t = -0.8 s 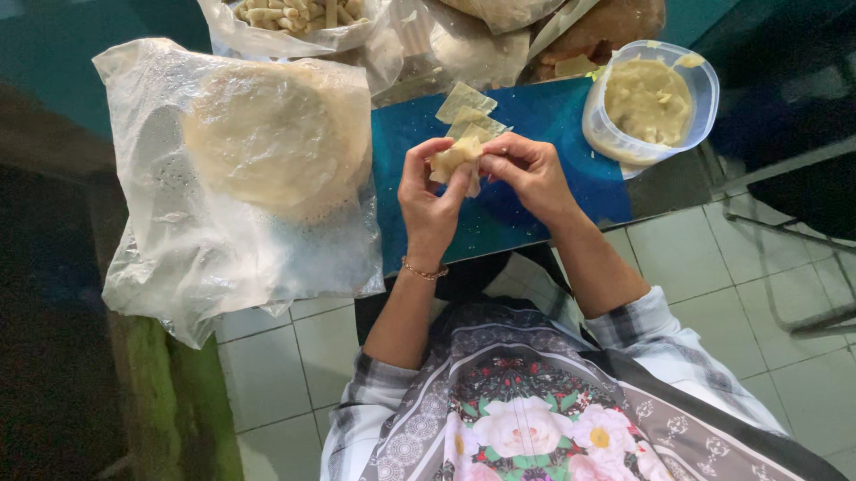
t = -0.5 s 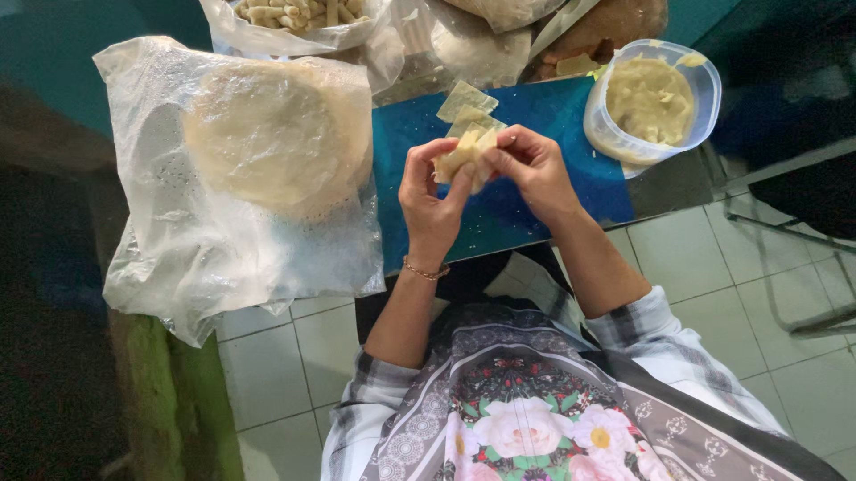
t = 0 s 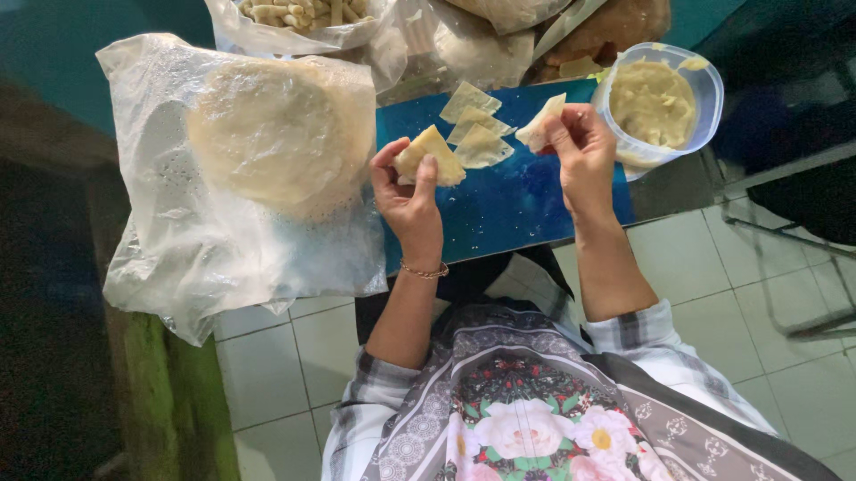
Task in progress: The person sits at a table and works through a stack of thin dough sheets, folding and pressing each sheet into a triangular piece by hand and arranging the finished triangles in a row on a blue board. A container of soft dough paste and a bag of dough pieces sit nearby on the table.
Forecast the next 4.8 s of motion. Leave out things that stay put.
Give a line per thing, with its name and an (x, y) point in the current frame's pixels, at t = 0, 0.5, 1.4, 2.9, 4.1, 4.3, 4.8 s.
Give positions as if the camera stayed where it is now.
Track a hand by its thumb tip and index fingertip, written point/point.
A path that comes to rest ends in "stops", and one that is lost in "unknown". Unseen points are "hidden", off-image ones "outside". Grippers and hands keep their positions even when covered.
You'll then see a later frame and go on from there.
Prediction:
stack of thin dough sheets: (428, 156) (426, 157) (453, 159) (480, 169) (469, 174) (467, 173) (433, 167)
thin translucent dough sheet: (542, 123) (490, 164) hidden hidden hidden hidden (486, 177)
thin pale dough sheet: hidden hidden hidden hidden hidden (500, 175) (517, 167)
left hand: (429, 160)/(405, 144) (428, 160)/(404, 144) (453, 162)/(441, 144) (489, 186)/(476, 143) (473, 173)/(458, 147) (463, 173)/(450, 147) (435, 164)/(418, 146)
right hand: (548, 119)/(548, 117) (479, 179)/(486, 175) (469, 183)/(478, 162) (498, 170)/(500, 166) (491, 177)/(493, 166) (516, 159)/(510, 152) (529, 163)/(529, 157)

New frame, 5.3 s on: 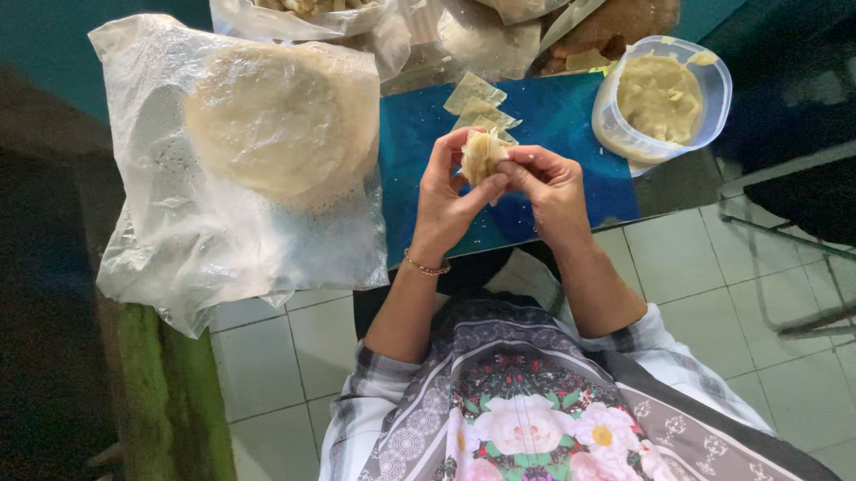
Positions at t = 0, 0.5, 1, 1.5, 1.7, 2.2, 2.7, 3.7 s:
stack of thin dough sheets: (481, 158) (481, 164) (466, 160) (446, 151) (436, 149) (435, 151) (445, 151) (448, 156)
thin pale dough sheet: (520, 161) (516, 161) (513, 162) (526, 139) (548, 135) (483, 189) (487, 188) (492, 191)
left hand: (501, 178)/(478, 134) (486, 179)/(479, 137) (463, 172)/(452, 132) (443, 163)/(420, 130) (435, 161)/(411, 130) (433, 163)/(407, 132) (432, 154)/(417, 130) (431, 158)/(421, 136)
right hand: (507, 167)/(503, 156) (510, 172)/(506, 162) (535, 152)/(526, 145) (553, 143)/(548, 143) (564, 139)/(561, 134) (488, 204)/(487, 190) (490, 196)/(492, 188) (527, 171)/(535, 152)

